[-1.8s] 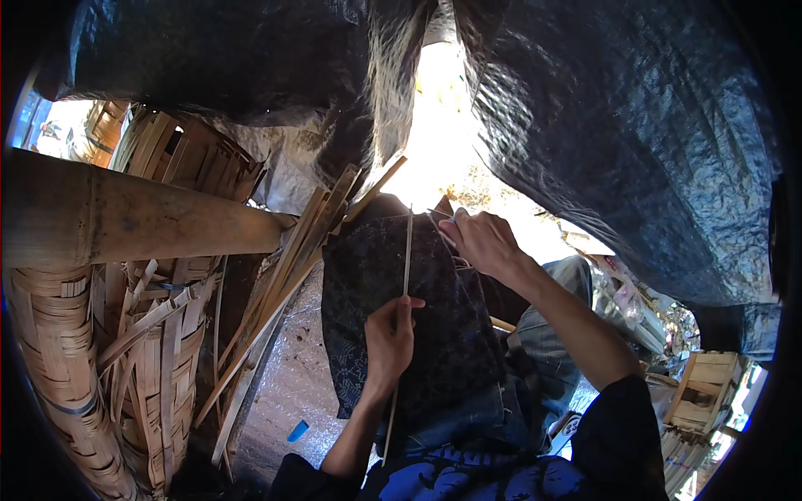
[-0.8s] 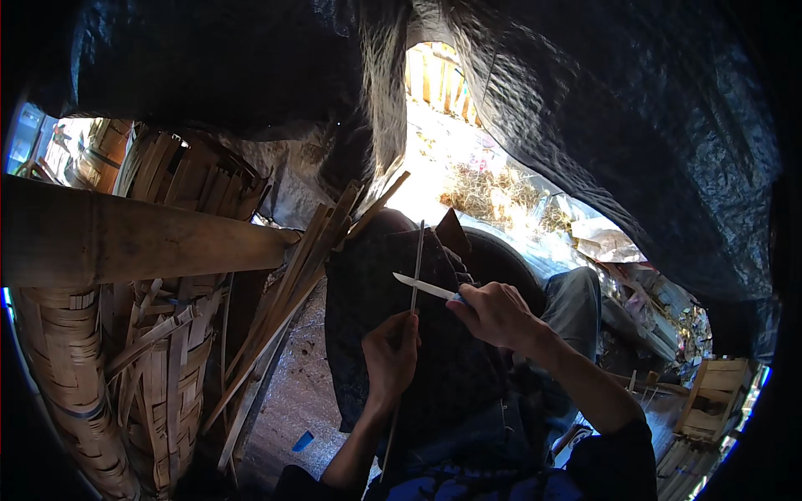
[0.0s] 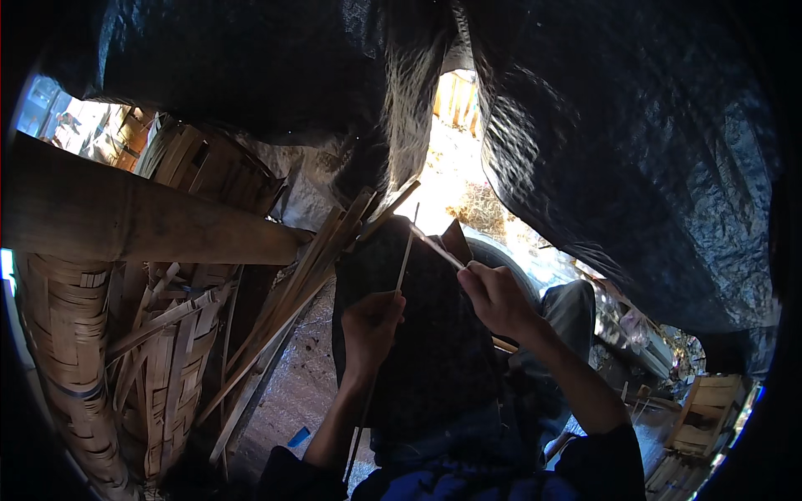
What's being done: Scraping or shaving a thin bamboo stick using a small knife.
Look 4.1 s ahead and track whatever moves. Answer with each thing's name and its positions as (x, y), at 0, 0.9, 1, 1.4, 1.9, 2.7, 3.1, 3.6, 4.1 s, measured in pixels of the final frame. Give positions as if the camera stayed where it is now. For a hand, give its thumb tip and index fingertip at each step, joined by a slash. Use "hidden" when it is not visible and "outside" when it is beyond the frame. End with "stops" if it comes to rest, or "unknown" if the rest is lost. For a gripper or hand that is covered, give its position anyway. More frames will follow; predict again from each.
thin bamboo stick: (397, 296) (412, 305) (417, 301) (411, 290) (415, 290) (403, 293) (402, 299) (405, 301) (409, 312)
small knife with blue handle: (454, 261) (456, 235) (455, 237) (439, 213) (448, 271) (441, 274) (435, 266) (444, 242) (436, 278)
left hand: (401, 298)/(400, 295) (418, 300)/(414, 300) (421, 298)/(417, 298) (409, 292)/(417, 313) (416, 292)/(411, 311) (400, 292)/(410, 320) (400, 296)/(409, 324) (406, 299)/(410, 317) (410, 314)/(410, 329)
right hand: (461, 272)/(472, 287) (447, 233)/(456, 239) (438, 240)/(446, 244) (422, 233)/(429, 240) (454, 274)/(476, 277) (452, 278)/(466, 282) (442, 272)/(461, 276) (457, 248)/(472, 261) (442, 286)/(464, 290)

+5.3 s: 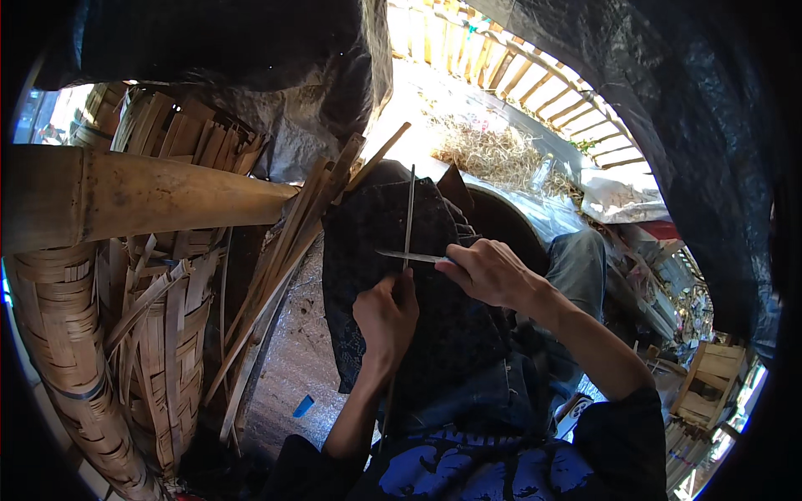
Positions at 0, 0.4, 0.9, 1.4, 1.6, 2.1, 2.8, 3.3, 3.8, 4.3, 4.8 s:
thin bamboo stick: (405, 271) (404, 271) (413, 278) (404, 268) (405, 266) (404, 272) (400, 264) (407, 267) (411, 267) (390, 255) (393, 264)
small knife with blue handle: (430, 259) (427, 261) (444, 212) (439, 246) (433, 259) (434, 229) (490, 176) (441, 254) (477, 161) (432, 252) (429, 250)
left hand: (409, 271)/(403, 289) (406, 271)/(402, 291) (416, 279)/(411, 297) (406, 266)/(409, 284) (404, 265)/(409, 282) (401, 269)/(405, 288) (402, 266)/(410, 287) (413, 265)/(403, 278) (412, 267)/(405, 284) (387, 257)/(401, 279) (390, 265)/(398, 286)
right hand: (439, 266)/(465, 266) (434, 272)/(461, 266) (446, 218)/(470, 219) (453, 249)/(474, 256) (441, 266)/(464, 268) (432, 247)/(459, 247) (484, 178)/(492, 181) (448, 262)/(473, 265) (470, 165)/(483, 173) (441, 260)/(462, 264) (437, 258)/(456, 252)

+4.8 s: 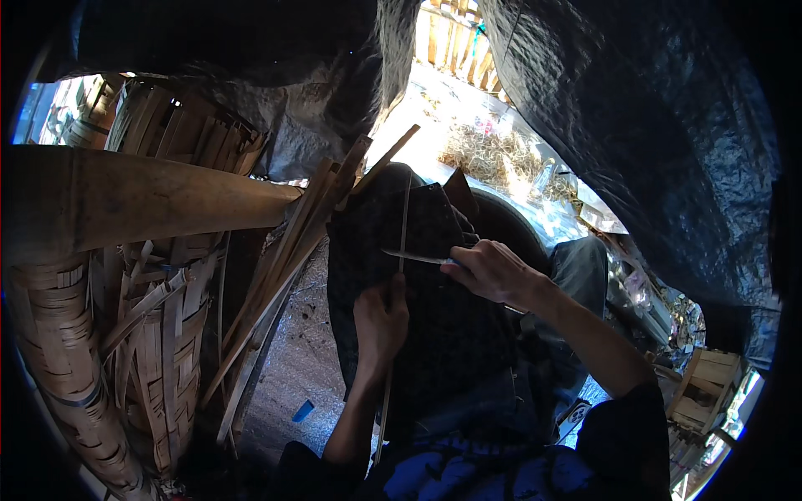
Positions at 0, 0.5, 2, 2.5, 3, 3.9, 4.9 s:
thin bamboo stick: (401, 273) (409, 281) (405, 273) (407, 277) (414, 286) (410, 276) (416, 278)
small knife with blue handle: (437, 261) (442, 217) (475, 179) (443, 267) (440, 231) (469, 222) (450, 212)
left hand: (398, 275)/(405, 295) (406, 283)/(411, 303) (404, 274)/(412, 294) (408, 281)/(408, 295) (414, 285)/(412, 300) (416, 272)/(413, 284) (419, 280)/(415, 289)
right hand: (445, 269)/(463, 263) (450, 224)/(464, 218) (471, 187)/(483, 196) (452, 278)/(467, 266) (441, 248)/(466, 249) (479, 227)/(492, 244) (456, 220)/(478, 220)

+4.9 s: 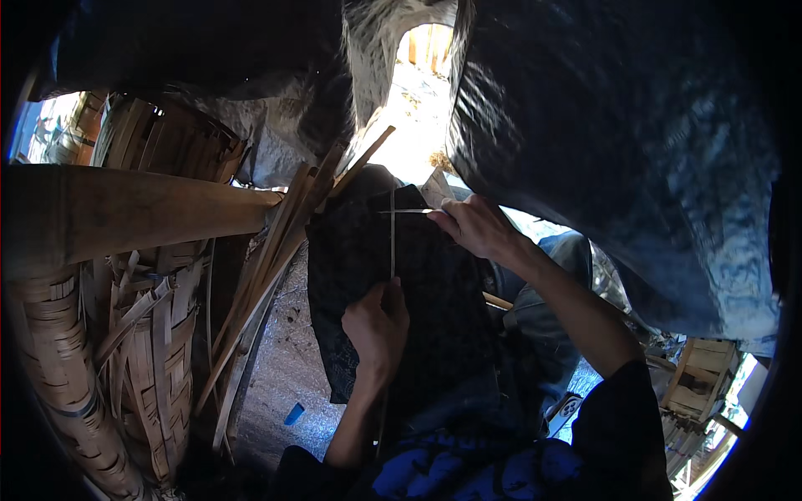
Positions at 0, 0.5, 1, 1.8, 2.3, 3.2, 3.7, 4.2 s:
thin bamboo stick: (392, 278) (407, 289) (393, 282) (378, 281) (384, 291) (378, 273) (385, 291) (374, 275)
small knife with blue handle: (424, 212) (442, 179) (433, 220) (414, 272) (419, 219) (440, 210) (405, 189) (421, 242)
left hand: (395, 280)/(392, 289) (407, 291)/(402, 309) (394, 283)/(393, 296) (377, 283)/(375, 297) (383, 295)/(379, 313) (373, 275)/(383, 295) (380, 292)/(391, 305) (371, 277)/(383, 295)
right hand: (429, 219)/(452, 218) (443, 198)/(465, 193) (441, 230)/(453, 228) (423, 281)/(434, 262) (427, 227)/(448, 225) (436, 211)/(445, 214) (391, 214)/(402, 225) (426, 253)/(442, 248)

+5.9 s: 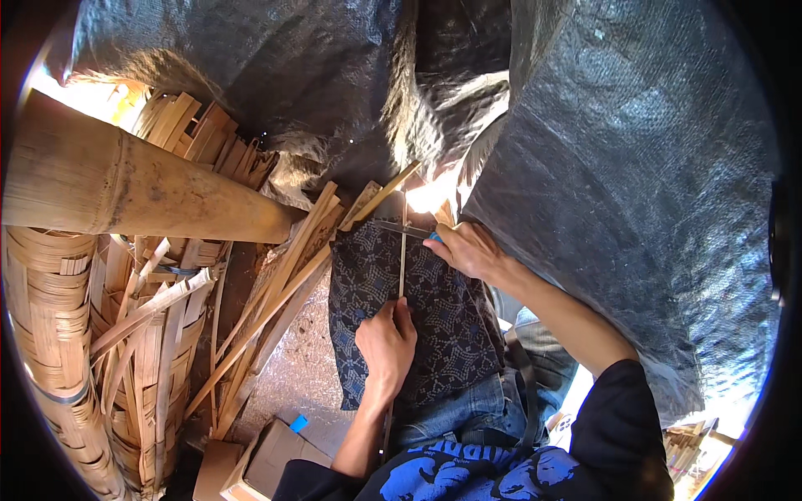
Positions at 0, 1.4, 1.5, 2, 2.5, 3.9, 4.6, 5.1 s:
thin bamboo stick: (401, 298) (401, 293) (397, 291) (399, 297) (394, 281) stops
small knife with blue handle: (424, 234) (428, 251) (425, 249) (443, 199) (426, 269) (444, 203) (441, 233) (429, 268)
left hand: (402, 302)/(401, 312) (401, 295)/(400, 305) (400, 294)/(399, 306) (401, 300)/(404, 315) (391, 283)/(406, 303) (405, 283)/(406, 294) (397, 283)/(398, 311) (395, 280)/(394, 299)
right hand: (428, 242)/(447, 240) (435, 262)/(449, 256) (432, 257)/(444, 250) (438, 211)/(454, 221) (430, 277)/(448, 277) (447, 214)/(456, 238) (438, 234)/(442, 242) (439, 277)/(442, 265)

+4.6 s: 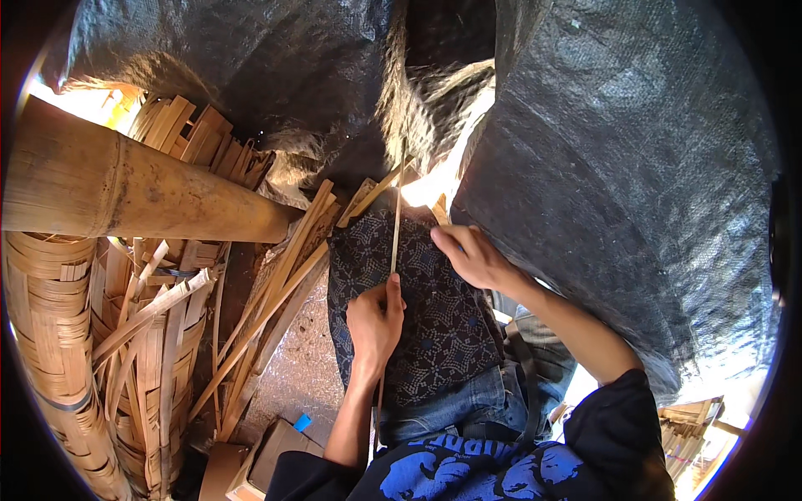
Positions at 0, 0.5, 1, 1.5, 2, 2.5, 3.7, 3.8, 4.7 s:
small knife with blue handle: (439, 227) (428, 262) (427, 272) (439, 265) (432, 274) (431, 228) (428, 234) (425, 216) (446, 214)
right hand: (436, 227)/(440, 236) (438, 271)/(441, 258) (435, 281)/(445, 271) (447, 275)/(456, 263) (438, 282)/(452, 277) (439, 239)/(454, 239) (437, 244)/(450, 242) (438, 229)/(443, 219) (438, 214)/(437, 224)

